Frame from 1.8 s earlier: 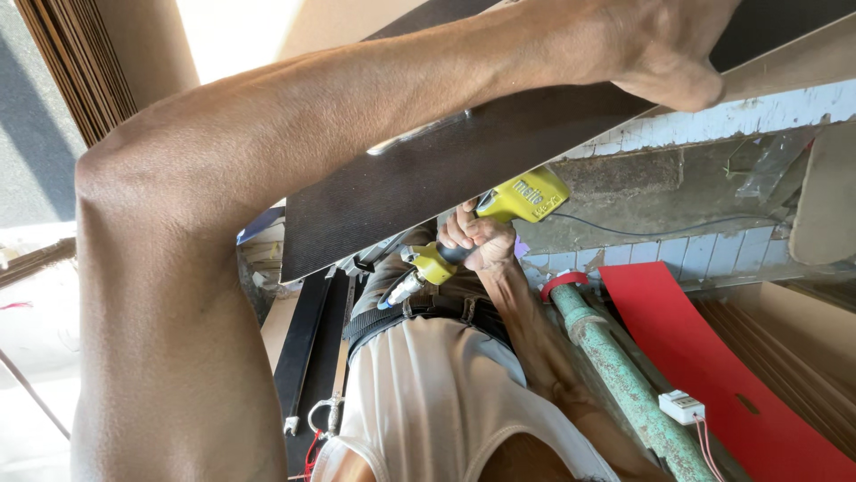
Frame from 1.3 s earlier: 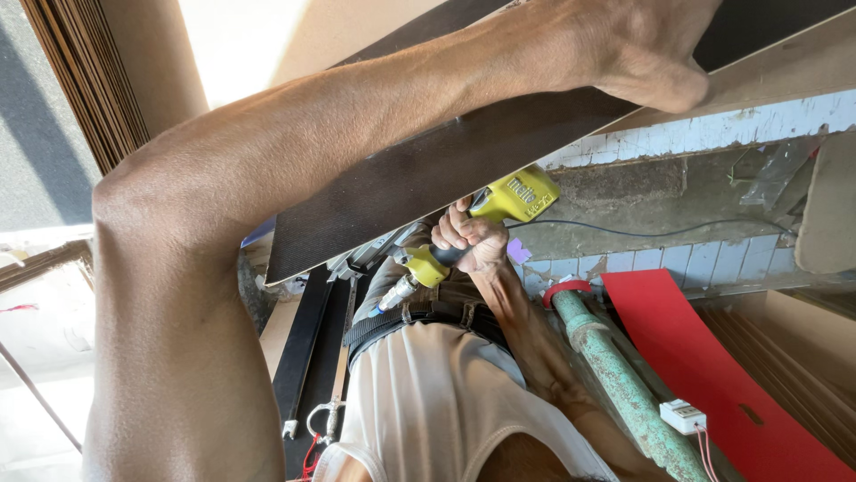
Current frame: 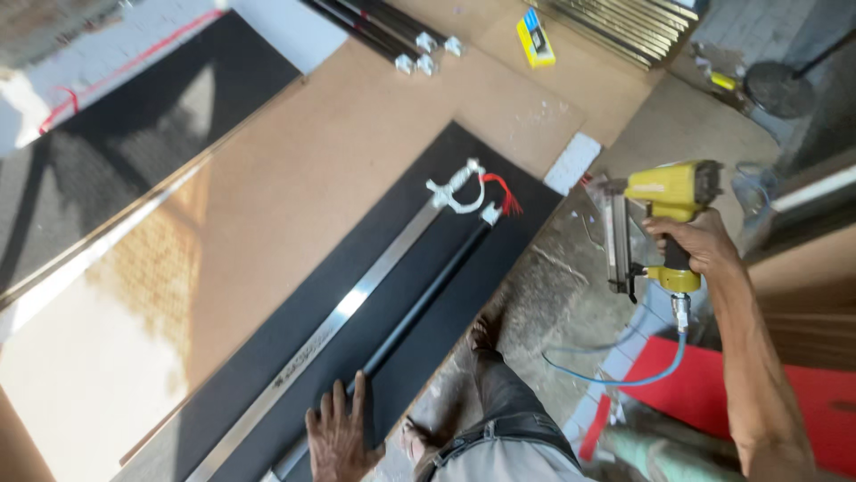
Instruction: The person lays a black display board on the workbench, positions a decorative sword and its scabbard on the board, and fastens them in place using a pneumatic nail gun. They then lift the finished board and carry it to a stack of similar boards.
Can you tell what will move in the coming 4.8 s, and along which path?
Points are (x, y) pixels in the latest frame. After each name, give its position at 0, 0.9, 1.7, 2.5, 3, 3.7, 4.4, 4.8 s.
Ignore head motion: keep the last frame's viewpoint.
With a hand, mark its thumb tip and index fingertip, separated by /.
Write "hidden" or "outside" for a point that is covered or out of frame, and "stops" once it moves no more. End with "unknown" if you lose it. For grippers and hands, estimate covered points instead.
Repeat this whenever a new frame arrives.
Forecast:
yellow pneumatic nail gun: (662, 221) (503, 93) stops
black display board with mounted sword and scabbard: (354, 328) (391, 260) (409, 290) (611, 259) (653, 368) (594, 468) outside outside
left hand: (381, 452)/(355, 374) (310, 272)/(284, 277) (294, 343)/(289, 358) (492, 291)/(483, 288) (519, 181)/(563, 187) (594, 286)/(600, 290) (543, 396)/(545, 394) (541, 403)/(538, 400)
right hand: (645, 223)/(649, 209) (449, 194)/(457, 175) (478, 193)/(477, 183) (686, 215)/(717, 206) (709, 367)/(738, 381) outside outside outside

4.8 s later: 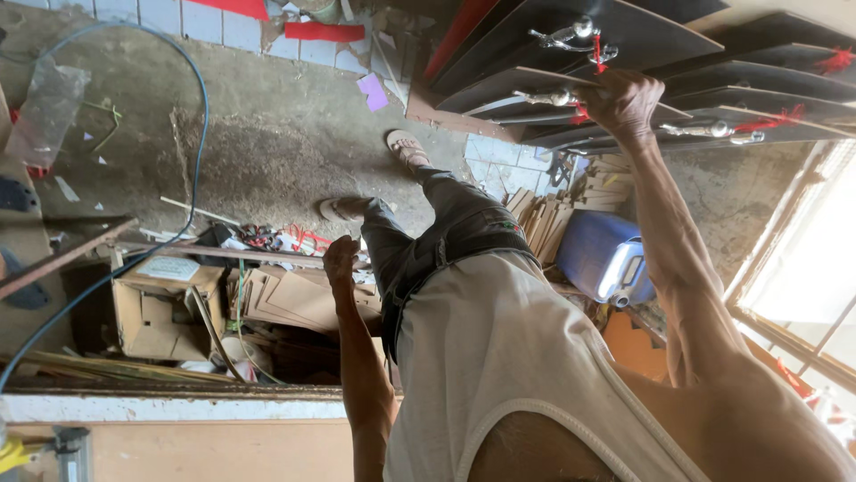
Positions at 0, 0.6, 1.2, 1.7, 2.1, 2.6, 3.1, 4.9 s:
black display board with mounted sword and scabbard: (548, 104) (545, 66) hidden hidden hidden hidden hidden hidden
left hand: (352, 220)/(351, 213) (363, 214)/(356, 204) (269, 291)/(256, 287) (323, 448)/(328, 465) (311, 461)/(328, 481) (317, 451)/(331, 472) (315, 452)/(330, 471) outside
right hand: (569, 67)/(598, 92) (604, 21)/(607, 19) (293, 128)/(278, 122) (79, 378)/(31, 386) outside outside outside outside

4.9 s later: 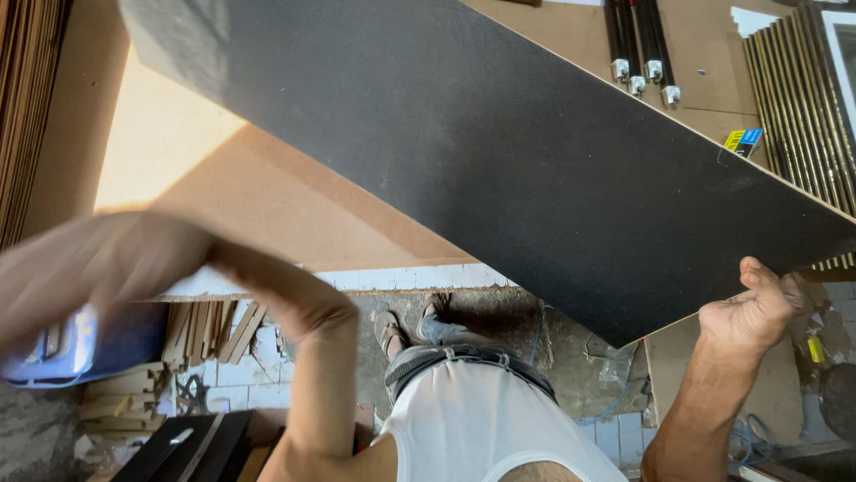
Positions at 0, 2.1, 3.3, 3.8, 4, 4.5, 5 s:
black display board: (495, 154) (377, 193) (403, 167) stops
left hand: (241, 102)/(133, 69) (437, 160)/(417, 115) (347, 221)/(324, 189) outside outside outside outside
right hand: (742, 273)/(757, 251) (556, 238)/(584, 209) (545, 199)/(570, 157) (399, 219)/(403, 195) (386, 234)/(395, 211) (432, 265)/(448, 248) (402, 297)/(409, 271)

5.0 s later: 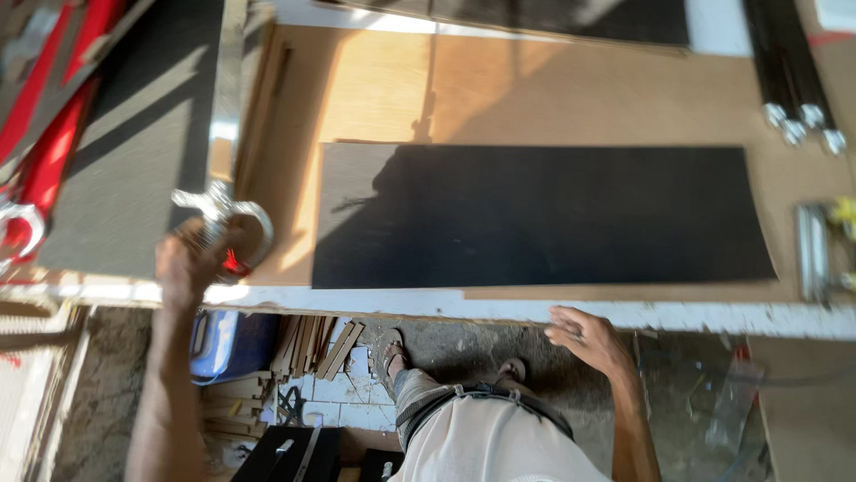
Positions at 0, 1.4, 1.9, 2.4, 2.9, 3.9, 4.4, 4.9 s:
silver decorative sword with red tassel: (230, 87) (590, 243) (599, 233) (566, 228) (568, 214) (517, 227) (525, 172) (528, 236)
left hand: (231, 233)/(229, 232) (583, 301)/(591, 321) (581, 303)/(583, 324) (507, 333)/(530, 300) (479, 363)/(506, 329) (380, 354)/(389, 321) (345, 227)/(363, 217) (359, 236)/(378, 223)
right hand: (551, 333)/(553, 308) (589, 383)/(579, 379) (615, 400)/(598, 392) (602, 354)/(605, 326) (538, 292)/(535, 254) unknown

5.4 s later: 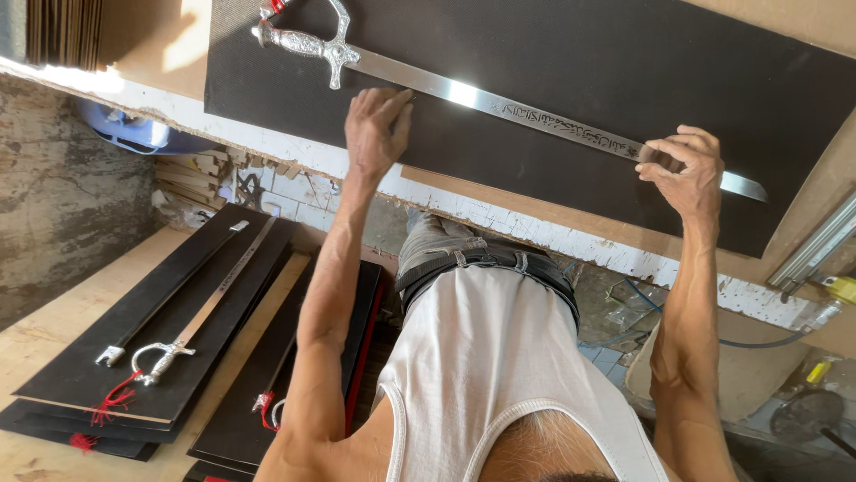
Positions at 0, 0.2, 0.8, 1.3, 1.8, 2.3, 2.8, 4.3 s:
silver decorative sword with red tassel: (508, 108) (505, 107) (502, 106) (504, 108) (502, 108) (498, 96) (499, 92) (518, 116)
left hand: (404, 105)/(404, 94) (405, 109)/(409, 95) (387, 137)/(387, 116) (387, 131)/(378, 131) (334, 133)/(280, 121) (315, 161)/(259, 164) (401, 131)/(389, 145) (331, 66)/(315, 24)
right hand: (639, 169)/(652, 153) (637, 169)/(650, 152) (638, 169)/(650, 149) (641, 169)/(652, 149) (642, 167)/(655, 147) (641, 165)/(655, 143) (644, 163)/(655, 142) (715, 174)/(721, 166)

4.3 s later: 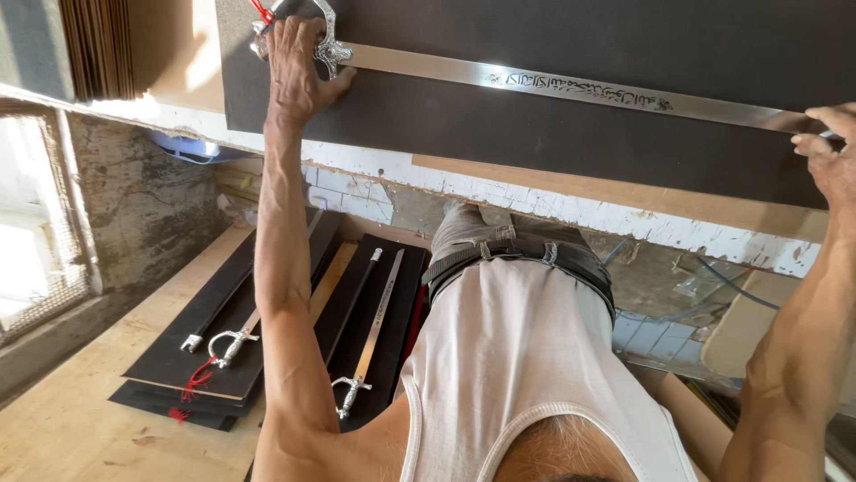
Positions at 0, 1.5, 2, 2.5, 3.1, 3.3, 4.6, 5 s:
yellow pneumatic nail gun: outside outside outside outside outside outside (654, 417) (473, 364)
black display board: (548, 74) (548, 74) (548, 74) (548, 74) (548, 74) (548, 74) (548, 54) (507, 110)
silver decorative sword with red tassel: (548, 83) (517, 104) (526, 102) (535, 88) (530, 96) (516, 100) (512, 88) (503, 137)
left hand: (347, 60)/(326, 21) (289, 94)/(237, 46) (290, 64)/(240, 20) (279, 41)/(258, 19) (274, 57)/(248, 17) (243, 21)/outside outside (528, 26)/outside

